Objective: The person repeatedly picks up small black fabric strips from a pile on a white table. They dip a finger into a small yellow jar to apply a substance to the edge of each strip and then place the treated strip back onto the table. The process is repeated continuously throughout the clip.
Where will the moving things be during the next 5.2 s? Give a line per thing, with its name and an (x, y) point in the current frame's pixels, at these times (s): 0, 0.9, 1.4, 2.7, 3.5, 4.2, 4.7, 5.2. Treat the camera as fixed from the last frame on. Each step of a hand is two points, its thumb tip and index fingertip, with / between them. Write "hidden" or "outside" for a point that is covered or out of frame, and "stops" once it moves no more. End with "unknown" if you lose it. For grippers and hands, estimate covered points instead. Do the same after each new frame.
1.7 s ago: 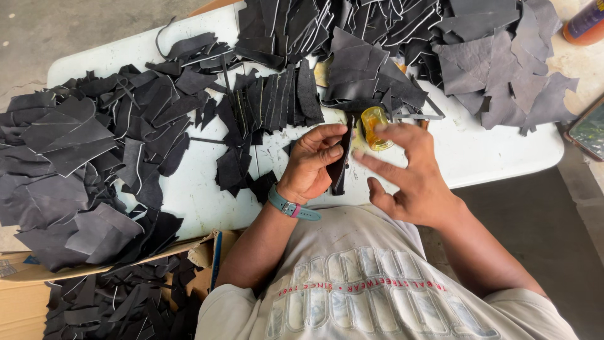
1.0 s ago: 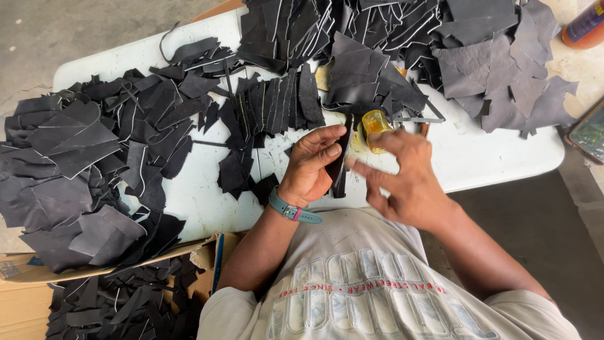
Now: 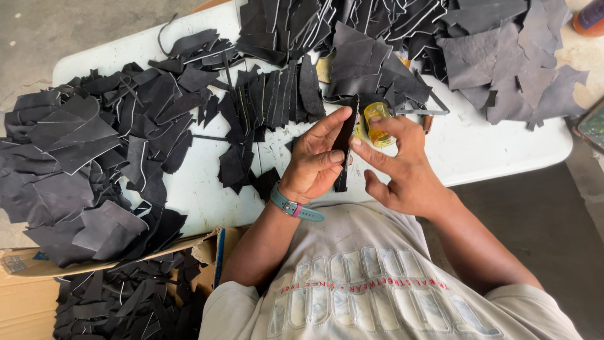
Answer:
short black fabric strip: (344, 135) (344, 137) (344, 134) (334, 141) (343, 147) (337, 140) (280, 121) (281, 109)
left hand: (341, 157)/(348, 111) (343, 158)/(348, 113) (342, 156)/(348, 111) (329, 158)/(333, 120) (337, 157)/(344, 124) (332, 154)/(337, 121) (276, 119)/(270, 107) (283, 110)/(277, 99)
right hand: (370, 178)/(352, 150) (375, 172)/(356, 161) (377, 192)/(354, 182) (403, 171)/(387, 144) (377, 169)/(358, 133) (369, 181)/(347, 161) (402, 164)/(398, 134) (364, 172)/(354, 145)

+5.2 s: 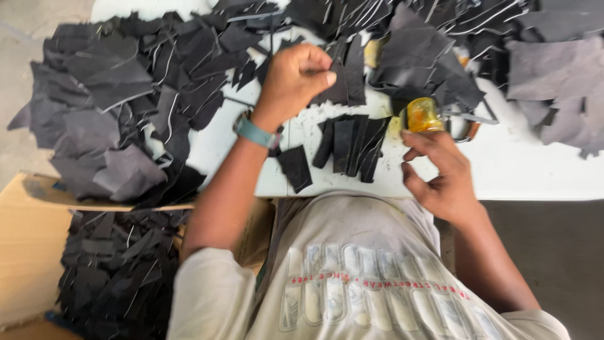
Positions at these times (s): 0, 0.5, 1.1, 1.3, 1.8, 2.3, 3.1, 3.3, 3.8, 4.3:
long black fabric strip: hidden hidden (479, 69) (488, 66) (530, 58) (452, 127) (390, 122) (388, 122) (392, 158) (389, 159)
left hand: (333, 85)/(329, 72) (283, 170)/(284, 171) (336, 168)/(331, 157) (374, 168)/(373, 157) (432, 113)/(429, 97) (426, 143)/(423, 109) (390, 127)/(381, 113) (385, 129)/(372, 84) (396, 150)/(407, 116) (395, 152)/(407, 117)
right hand: (408, 168)/(405, 138) (433, 155)/(436, 133) (486, 100)/(498, 34) (492, 109)/(497, 43) (541, 87)/outside (481, 152)/(519, 91) (436, 164)/(432, 135) (441, 172)/(433, 139) (442, 198)/(445, 133) (439, 189)/(435, 144)

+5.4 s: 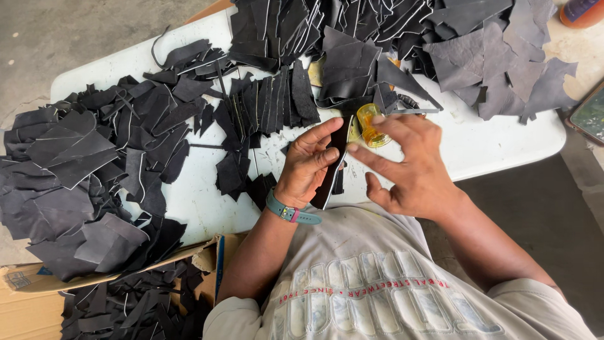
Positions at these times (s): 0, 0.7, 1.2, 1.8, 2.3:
long black fabric strip: (333, 162) (335, 163) (330, 146) stops
left hand: (335, 154)/(340, 122) (335, 160)/(341, 125) (329, 155)/(325, 135) stops
right hand: (373, 177)/(352, 156) (366, 188)/(344, 169) (387, 164)/(376, 138) (394, 157)/(387, 137) (388, 161)/(382, 140)

